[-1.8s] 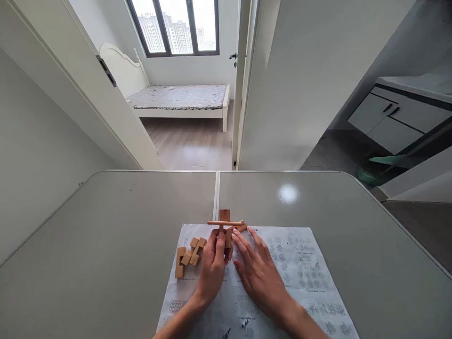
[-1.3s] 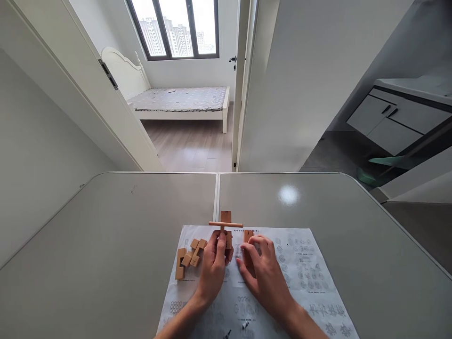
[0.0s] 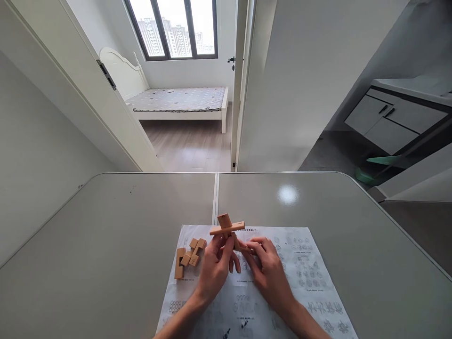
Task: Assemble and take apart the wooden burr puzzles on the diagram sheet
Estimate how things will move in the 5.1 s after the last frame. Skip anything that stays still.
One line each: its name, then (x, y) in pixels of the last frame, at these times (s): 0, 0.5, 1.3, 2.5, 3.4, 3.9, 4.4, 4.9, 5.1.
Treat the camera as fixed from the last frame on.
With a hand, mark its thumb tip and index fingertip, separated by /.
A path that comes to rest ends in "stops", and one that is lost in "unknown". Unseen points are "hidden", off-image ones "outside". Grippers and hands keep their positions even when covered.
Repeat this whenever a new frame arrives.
crossed pair of reddish wooden slats: (227, 230) (225, 227) (227, 232) (236, 234) (238, 233) (240, 236) stops
flat slotted reddish wooden slat: (244, 248) (246, 281) (254, 258) (261, 242) (253, 238) (252, 239) stops
left hand: (233, 237)/(237, 242) (227, 234)/(230, 243) (226, 236)/(224, 246) (233, 237)/(233, 250) (236, 239)/(238, 249) (237, 240)/(239, 251) (237, 240)/(240, 252) (235, 240)/(237, 256) (236, 239)/(238, 255)
right hand: (248, 251)/(241, 248) (242, 257)/(243, 261) (245, 259)/(247, 269) (262, 242)/(251, 240) (259, 245)/(250, 228) (259, 245)/(248, 233) (260, 243)/(250, 234) (259, 244)/(249, 238) (259, 243)/(252, 240)

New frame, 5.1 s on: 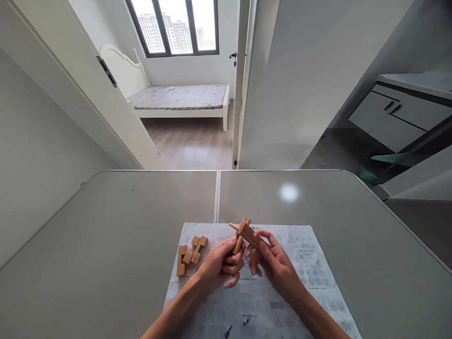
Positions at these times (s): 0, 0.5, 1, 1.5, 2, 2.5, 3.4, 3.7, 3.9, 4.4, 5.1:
crossed pair of reddish wooden slats: (241, 235) (247, 241) (247, 242) (247, 244) (249, 241) (279, 221) (286, 219) stops
flat slotted reddish wooden slat: (251, 237) (249, 240) (246, 242) (245, 245) (249, 239) (277, 221) (283, 219) stops
left hand: (238, 237)/(239, 253) (244, 246)/(248, 263) (245, 253)/(244, 269) (243, 252)/(244, 270) (232, 238)/(241, 265) (234, 234)/(236, 259) (236, 237)/(236, 258) stops
right hand: (261, 241)/(253, 238) (258, 241)/(255, 241) (256, 244)/(254, 247) (256, 247)/(255, 251) (252, 253)/(248, 264) (276, 226)/(269, 231) (281, 224)/(277, 224) (283, 224)/(276, 226) (283, 224)/(278, 225) (282, 224)/(275, 226) (261, 238)/(256, 244)

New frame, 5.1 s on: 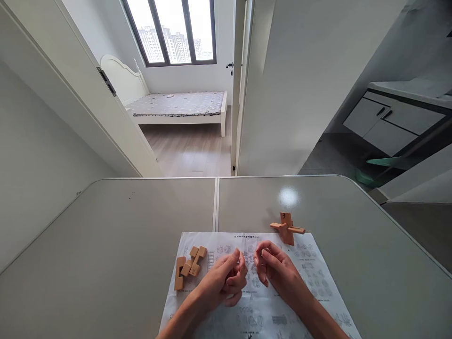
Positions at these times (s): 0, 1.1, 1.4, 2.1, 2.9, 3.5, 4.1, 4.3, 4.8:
notched light wooden block: (179, 273) (179, 273) (180, 273) (180, 273) (195, 272) (229, 273) (226, 275) (224, 269) (226, 263)
notched light wooden block: (190, 261) (190, 261) (190, 261) (190, 261) (205, 270) (240, 271) stops
notched light wooden block: (198, 261) (198, 261) (198, 261) (198, 261) (212, 268) (246, 270) (245, 269) (247, 271) (262, 253)
left hand: (239, 249)/(239, 269) (246, 266)/(237, 283) (191, 267)/(187, 284) (192, 275)/(183, 247) (206, 280)/(213, 255) (243, 294)/(242, 251) (228, 301)/(230, 260) (231, 295)/(226, 254) (231, 283)/(226, 246)
right hand: (263, 249)/(258, 254) (251, 265)/(250, 270) (251, 265)/(250, 270) (252, 265)/(251, 270) (251, 266)/(250, 270) (251, 269)/(247, 262) (247, 289)/(242, 253) (247, 287)/(244, 259) (260, 264)/(261, 233)

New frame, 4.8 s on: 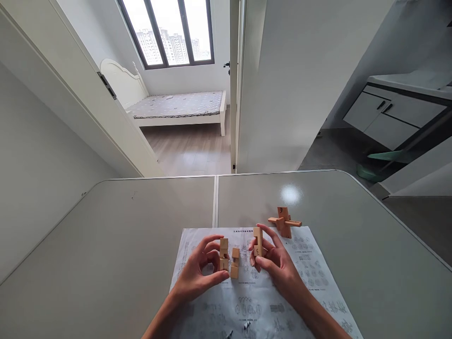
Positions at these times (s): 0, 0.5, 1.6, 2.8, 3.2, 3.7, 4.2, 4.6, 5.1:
notched light wooden block: (224, 255) (224, 253) (224, 252) (234, 263) (236, 267) (234, 273) (234, 278) stops
notched light wooden block: (258, 245) (259, 240) (249, 250) (235, 263) (236, 262) (234, 266) (236, 270) stops
left hand: (228, 274)/(224, 240) (230, 270)/(224, 238) (229, 270)/(225, 238) (237, 288)/(235, 249) (238, 293)/(236, 252) (230, 268)/(233, 262) (232, 271)/(230, 268) stops
right hand: (257, 256)/(257, 227) (261, 244)/(257, 223) (249, 257)/(241, 244) (241, 268)/(245, 269) (242, 266)/(249, 271) (238, 271)/(247, 276) (237, 274)/(247, 280) stops

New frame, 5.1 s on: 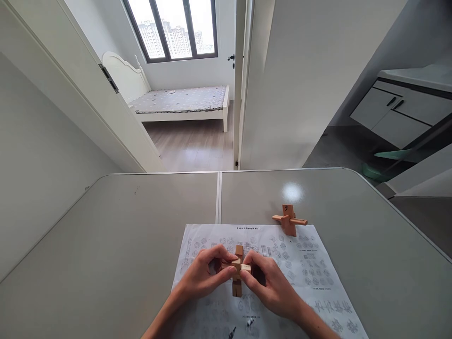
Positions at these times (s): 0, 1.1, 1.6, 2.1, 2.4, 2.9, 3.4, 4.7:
notched light wooden block: (237, 276) (240, 274) (223, 245) (221, 243) (226, 248) (234, 260) (238, 266) (239, 267)
notched light wooden block: (239, 255) (239, 255) (238, 260) (238, 260) (241, 258) (245, 268) (246, 268) (238, 268)
notched light wooden block: (239, 267) (240, 265) (222, 240) (221, 238) (226, 242) (234, 253) (238, 258) (237, 265)
left hand: (236, 269)/(233, 266) (240, 291)/(240, 258) (232, 259)/(224, 234) (231, 255)/(224, 231) (234, 265)/(228, 235) (238, 279)/(237, 245) (242, 290)/(242, 250) (242, 289)/(245, 255)
right hand: (240, 272)/(249, 279) (241, 265)/(246, 276) (243, 260)/(243, 262) (240, 273)/(237, 266) (239, 272)/(244, 255) (244, 273)/(246, 250) (244, 271)/(244, 254) (245, 265)/(248, 283)

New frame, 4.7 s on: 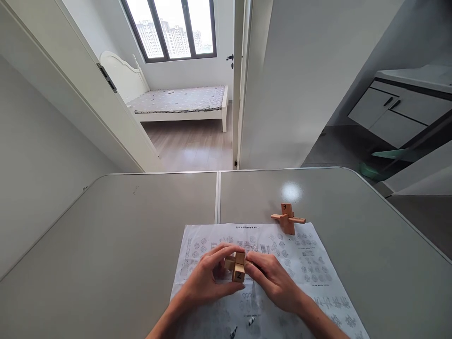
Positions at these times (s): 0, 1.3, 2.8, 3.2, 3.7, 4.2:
notched light wooden block: (239, 266) (266, 222) stops
notched light wooden block: (238, 266) (267, 223) stops
notched light wooden block: (237, 264) (268, 221) stops
left hand: (242, 288)/(245, 254) (231, 252)/(233, 246) stops
right hand: (245, 265)/(248, 282) (270, 229)/(271, 250) (255, 248)/(260, 267) stops

